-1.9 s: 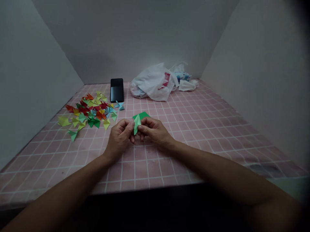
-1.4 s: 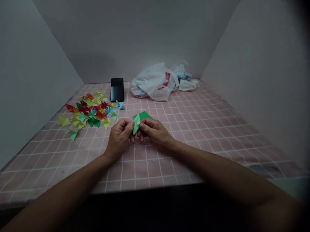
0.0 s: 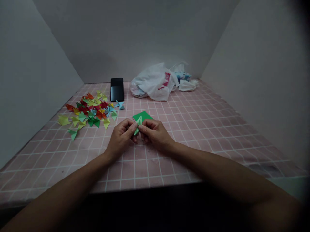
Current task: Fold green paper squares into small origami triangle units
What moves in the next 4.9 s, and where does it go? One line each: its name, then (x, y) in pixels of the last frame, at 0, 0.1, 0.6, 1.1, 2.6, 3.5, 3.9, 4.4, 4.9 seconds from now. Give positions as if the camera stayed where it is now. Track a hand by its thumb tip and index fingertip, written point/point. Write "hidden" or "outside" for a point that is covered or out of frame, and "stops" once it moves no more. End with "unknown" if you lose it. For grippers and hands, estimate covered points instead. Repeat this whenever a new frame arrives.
left hand: (139, 124)/(136, 130) (139, 124)/(136, 130) (141, 124)/(137, 131) (137, 121)/(136, 130) (140, 125)/(138, 132) (135, 118)/(132, 125) (138, 122)/(133, 128) (141, 124)/(138, 130) (142, 125)/(137, 130)
right hand: (136, 126)/(144, 133) (136, 127)/(144, 134) (137, 124)/(144, 128) (136, 125)/(142, 129) (140, 120)/(144, 127) (141, 120)/(144, 125) (137, 125)/(142, 130) (140, 121)/(144, 127) (140, 122)/(144, 128)

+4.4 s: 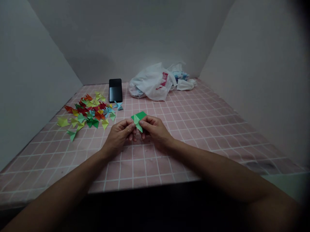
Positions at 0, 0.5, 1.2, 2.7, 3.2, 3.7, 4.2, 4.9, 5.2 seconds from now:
light green folded origami paper: (137, 123) (137, 124) (137, 124) (136, 129) (135, 126) (135, 124) (135, 125) (140, 130) (139, 131)
left hand: (138, 124)/(135, 130) (139, 125)/(134, 130) (139, 126)/(134, 131) (139, 126)/(131, 130) (137, 124)/(132, 128) (132, 120)/(131, 129) (135, 123)/(132, 128) (137, 125)/(136, 130) (137, 126)/(136, 130)
right hand: (137, 121)/(141, 127) (137, 122)/(141, 128) (137, 123)/(141, 128) (134, 126)/(140, 130) (133, 128)/(139, 132) (135, 126)/(141, 130) (134, 127)/(141, 131) (137, 121)/(139, 129) (135, 122)/(141, 129)

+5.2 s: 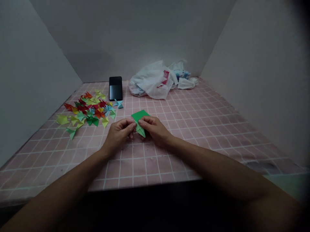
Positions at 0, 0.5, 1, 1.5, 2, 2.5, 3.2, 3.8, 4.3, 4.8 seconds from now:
light green folded origami paper: (140, 130) (140, 132) (136, 133) (136, 130) (136, 120) (137, 120) (136, 127) (137, 130) (139, 129) (139, 122)
left hand: (138, 124)/(136, 129) (138, 124)/(136, 129) (134, 123)/(131, 128) (138, 125)/(134, 129) (132, 119)/(128, 126) (138, 123)/(134, 129) (138, 123)/(134, 130) (140, 125)/(138, 130) (143, 127)/(138, 134) (140, 124)/(134, 131)
right hand: (136, 120)/(141, 128) (136, 123)/(143, 130) (131, 129)/(137, 133) (135, 129)/(143, 130) (140, 114)/(146, 120) (137, 120)/(142, 124) (135, 123)/(142, 126) (136, 123)/(143, 127) (135, 122)/(142, 128) (142, 110)/(145, 121)

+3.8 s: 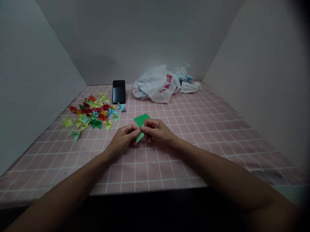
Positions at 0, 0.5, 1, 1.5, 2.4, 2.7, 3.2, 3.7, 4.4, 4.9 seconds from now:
light green folded origami paper: (140, 135) (142, 134) (142, 127) (143, 129) (143, 130) (139, 124) (140, 127) stops
left hand: (143, 130)/(140, 135) (146, 132)/(140, 138) (142, 129)/(136, 136) (141, 130)/(137, 137) (144, 131)/(138, 139) (141, 126)/(139, 134) (141, 127)/(138, 133) (138, 124)/(136, 132) (141, 126)/(137, 133) (140, 128)/(137, 129)
right hand: (138, 128)/(145, 131) (138, 128)/(144, 133) (145, 115)/(147, 126) (141, 122)/(144, 129) (141, 121)/(147, 131) (137, 129)/(144, 133) stops

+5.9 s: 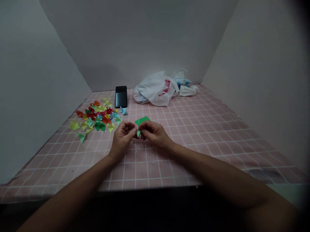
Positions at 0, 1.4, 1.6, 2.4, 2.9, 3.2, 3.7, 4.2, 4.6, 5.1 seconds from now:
left hand: (138, 128)/(134, 127) (138, 130)/(139, 130) (139, 130)/(138, 131) (142, 130)/(141, 130) (142, 130)/(141, 130) (143, 131)/(141, 135) (141, 132)/(135, 128) (141, 130)/(137, 131) (139, 130)/(133, 128) (141, 130)/(137, 132)
right hand: (140, 131)/(140, 131) (140, 130)/(140, 134) (141, 128)/(140, 130) (141, 126)/(144, 130) (140, 126)/(143, 130) (140, 127)/(144, 130) (139, 129)/(143, 131) (138, 130)/(143, 133) (138, 131)/(143, 134) (137, 132)/(144, 136)

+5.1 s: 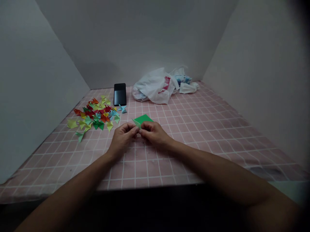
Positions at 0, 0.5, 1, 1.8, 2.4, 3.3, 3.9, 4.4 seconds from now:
left hand: (140, 128)/(136, 130) (137, 127)/(132, 132) (139, 127)/(136, 132) (140, 128)/(135, 127) (140, 130)/(137, 129) (137, 128)/(132, 125) (137, 128)/(134, 128) (138, 127)/(137, 129)
right hand: (136, 130)/(143, 134) (134, 134)/(140, 132) (138, 125)/(141, 128) (139, 130)/(143, 131) (139, 130)/(141, 130) (139, 126)/(140, 127) (138, 128)/(140, 131) (139, 128)/(139, 129)

